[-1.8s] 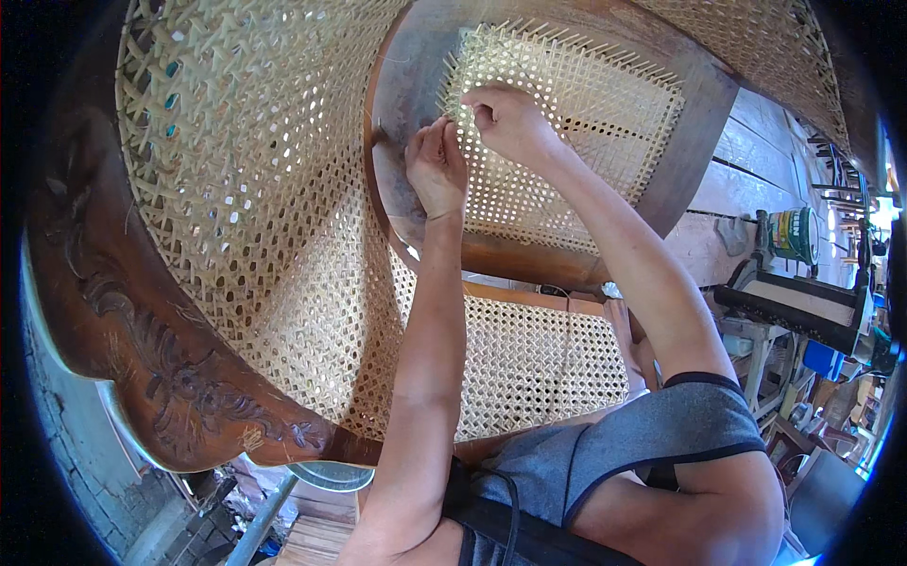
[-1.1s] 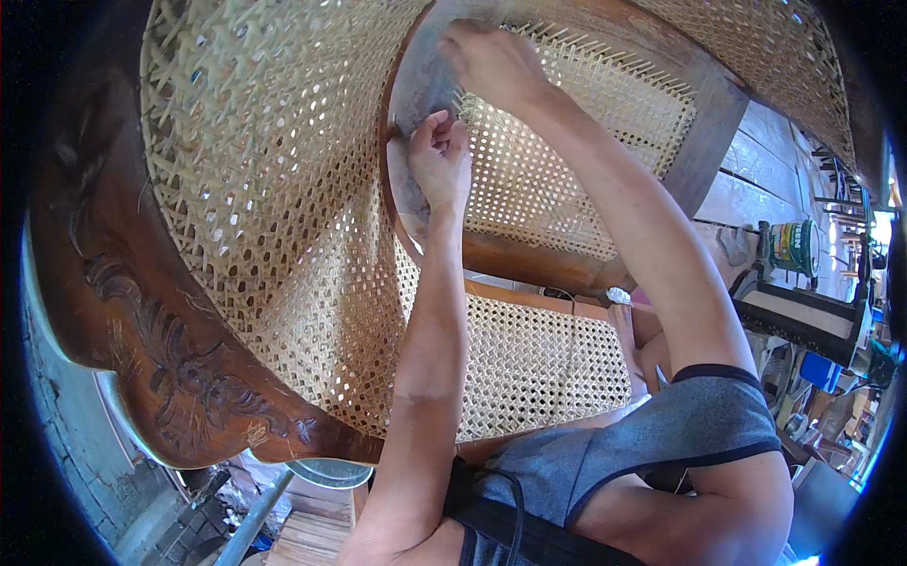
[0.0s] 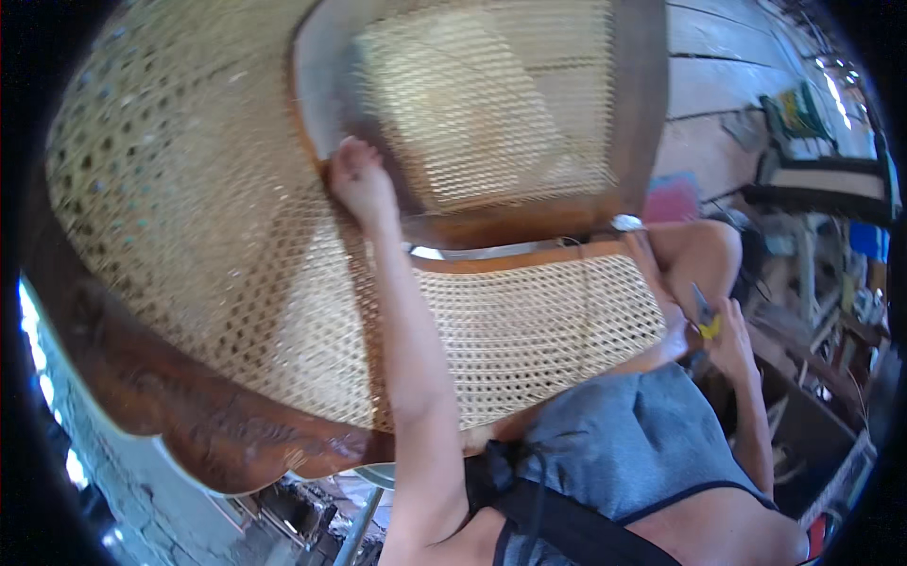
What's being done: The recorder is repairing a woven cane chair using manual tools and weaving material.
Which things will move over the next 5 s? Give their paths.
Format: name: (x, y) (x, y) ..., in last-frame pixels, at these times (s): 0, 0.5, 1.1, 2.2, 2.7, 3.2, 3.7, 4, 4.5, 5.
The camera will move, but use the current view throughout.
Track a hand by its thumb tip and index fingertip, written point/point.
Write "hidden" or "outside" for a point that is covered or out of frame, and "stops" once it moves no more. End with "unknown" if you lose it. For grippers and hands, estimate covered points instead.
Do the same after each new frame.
yellow-handled cutting pliers: (706, 317) (577, 204) (371, 132) (360, 114) (357, 115) (354, 101) (364, 86) (363, 87) (351, 110) (355, 115)
left hand: (355, 143)/(356, 137) (380, 117)/(372, 113) (385, 115)/(387, 121) (374, 108)/(381, 110) (379, 107)/(385, 113) (375, 105)/(382, 113) (370, 107)/(368, 108) (377, 109)/(371, 116) (375, 100)/(379, 105) (379, 101)/(382, 109)
right hand: (709, 340)/(712, 306) (574, 245)/(572, 204) (422, 129)/(372, 122) (404, 113)/(371, 104) (404, 115)/(375, 109) (397, 105)/(376, 102) (408, 89)/(380, 80) (408, 90)/(383, 83) (402, 104)/(366, 97) (408, 107)/(376, 99)

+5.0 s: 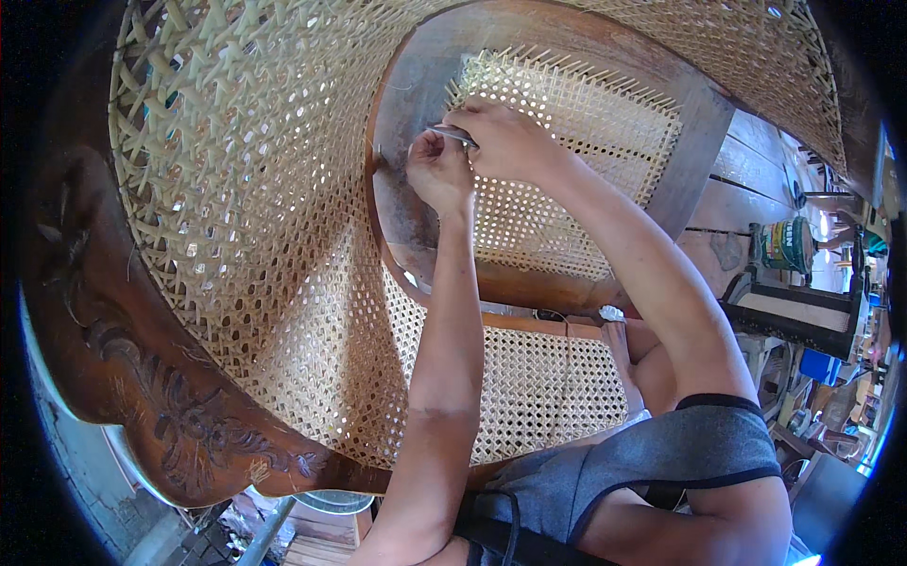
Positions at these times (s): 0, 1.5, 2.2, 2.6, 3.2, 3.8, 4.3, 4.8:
yellow-handled cutting pliers: (461, 137) (469, 121) (461, 120) (460, 122) (495, 102) (495, 100) (477, 108) (467, 107)
left hand: (452, 125)/(450, 133) (442, 115)/(444, 125) (452, 113)/(453, 122) (452, 115)/(453, 117) (457, 111)/(451, 109) (469, 119)/(463, 111) (456, 98)/(452, 107) (456, 103)/(455, 108)
right hand: (482, 146)/(455, 123) (486, 132)/(460, 104) (488, 135)/(455, 102) (487, 133)/(458, 105) (500, 114)/(482, 80) (497, 113)/(485, 85) (496, 123)/(463, 87) (485, 121)/(461, 91)

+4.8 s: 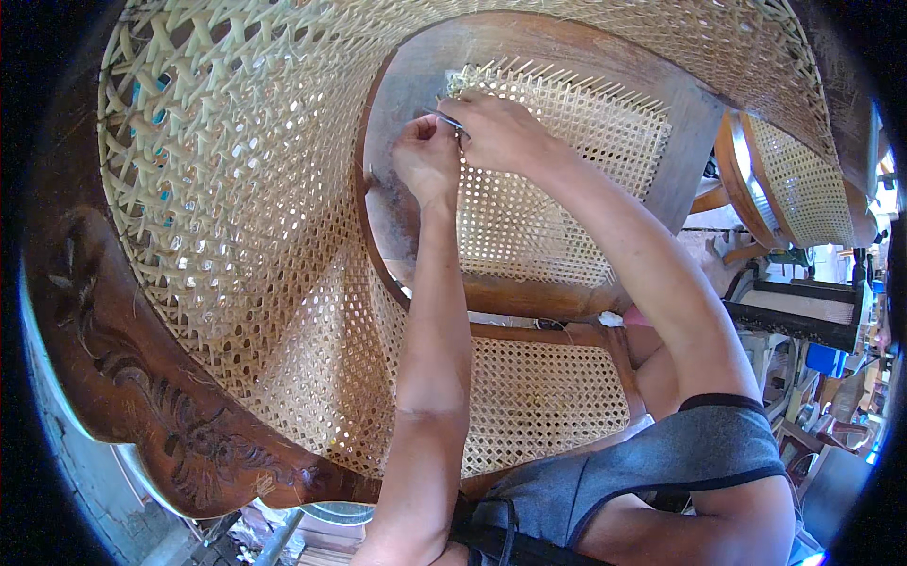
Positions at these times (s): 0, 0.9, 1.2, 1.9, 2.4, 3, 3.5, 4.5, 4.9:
yellow-handled cutting pliers: (453, 123) (460, 111) (472, 102) (425, 120) (479, 94) (479, 99) (481, 97) (468, 104) (469, 99)
left hand: (443, 119)/(443, 124) (447, 111)/(438, 118) (444, 103)/(443, 103) (425, 114)/(424, 121) (436, 113)/(433, 120) (438, 112)/(423, 119) (437, 115)/(431, 113) (432, 108)/(423, 114) (437, 118)/(430, 108)
right hand: (472, 136)/(447, 107) (475, 125)/(442, 92) (471, 123)/(452, 88) (440, 133)/(437, 116) (474, 113)/(459, 81) (481, 114)/(463, 81) (483, 112)/(465, 84) (480, 127)/(453, 94) (479, 116)/(459, 88)

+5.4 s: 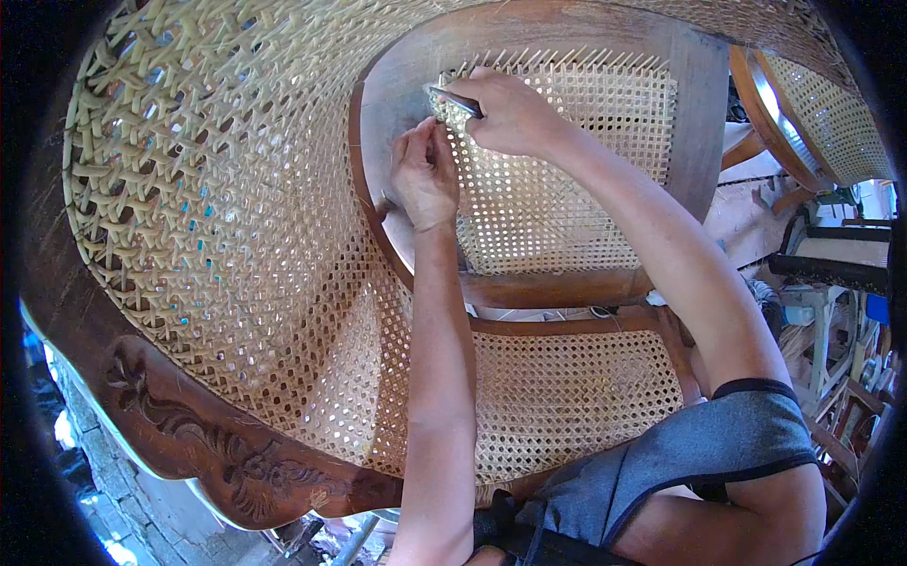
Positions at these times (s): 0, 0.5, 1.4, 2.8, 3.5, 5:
yellow-handled cutting pliers: (463, 103) (465, 106) (467, 107) (677, 454) hidden (670, 454)
long thin cane strand: hidden hidden hidden (596, 470) (596, 470) (634, 359)
left hand: (442, 128)/(432, 117) (439, 137)/(435, 122) (437, 141)/(433, 125) (465, 199)/(458, 168) unknown
right hand: (479, 117)/(449, 92) (478, 119)/(447, 89) (480, 121)/(452, 94) (660, 458)/(657, 443) (643, 460)/(639, 449) (657, 458)/(669, 446)

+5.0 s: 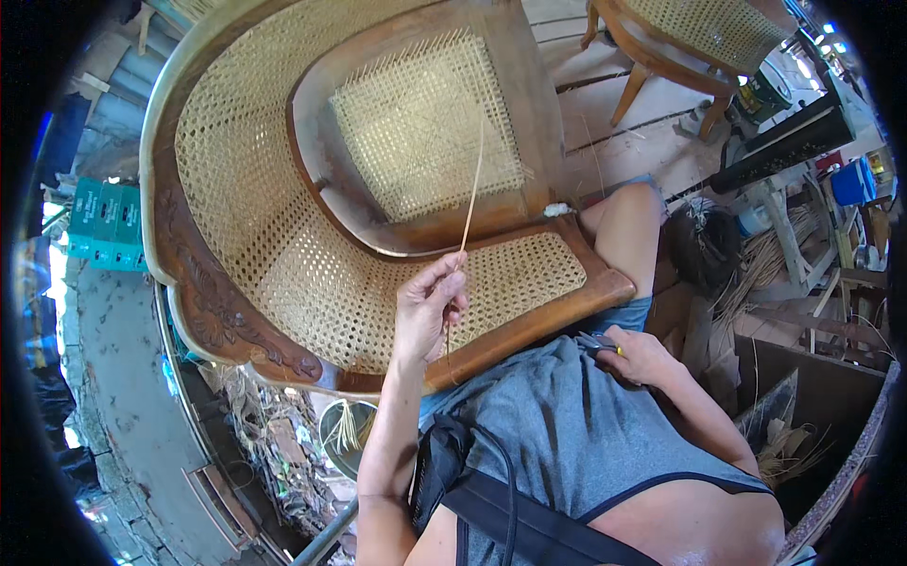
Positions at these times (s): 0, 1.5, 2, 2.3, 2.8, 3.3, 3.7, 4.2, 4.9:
long thin cane strand: (471, 212) (535, 246) (539, 260) (535, 279) (538, 297) stops
small metal knife: hidden (628, 211) (618, 220) (569, 269) (576, 281) (578, 274) (576, 276) (573, 269) (572, 268)
left hand: (461, 277)/(462, 260) (434, 335)/(435, 329) (430, 355)/(422, 337) (521, 303)/(512, 272) (514, 314)/(521, 303) (517, 315)/(518, 306) stops
right hand: (599, 356)/(611, 344) (602, 187)/(593, 195) (586, 213)/(585, 216) (536, 274)/(536, 277) (541, 278)/(542, 276) stops

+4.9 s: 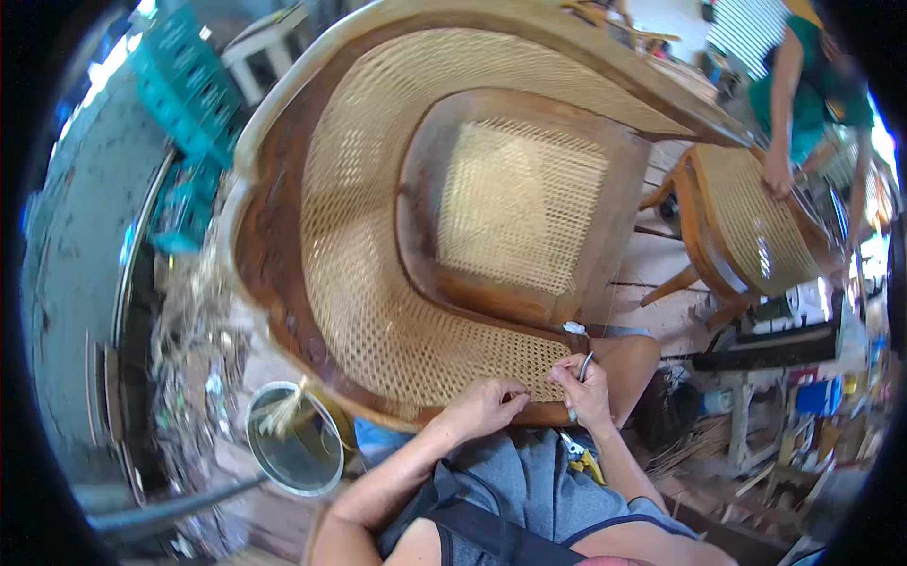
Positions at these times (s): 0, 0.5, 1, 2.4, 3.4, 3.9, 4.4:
long thin cane strand: (546, 383) (533, 366) hidden (542, 355) (566, 326) (565, 306) (547, 307)
small metal knife: (580, 378) (556, 371) hidden hidden (671, 338) (666, 338) (657, 343)
left hand: (524, 401)/(522, 396) (696, 508)/(743, 455) (652, 414)/(679, 406) (527, 367)/(530, 362) (356, 327)/(343, 317) (274, 275)/(258, 276) (225, 238)/(201, 240)
right hand: (555, 371)/(555, 370) (536, 371)/(536, 370) (552, 365)/(547, 361) (550, 355)/(556, 354) (672, 326)/(672, 331) (666, 325)/(665, 329) (652, 337)/(651, 339)

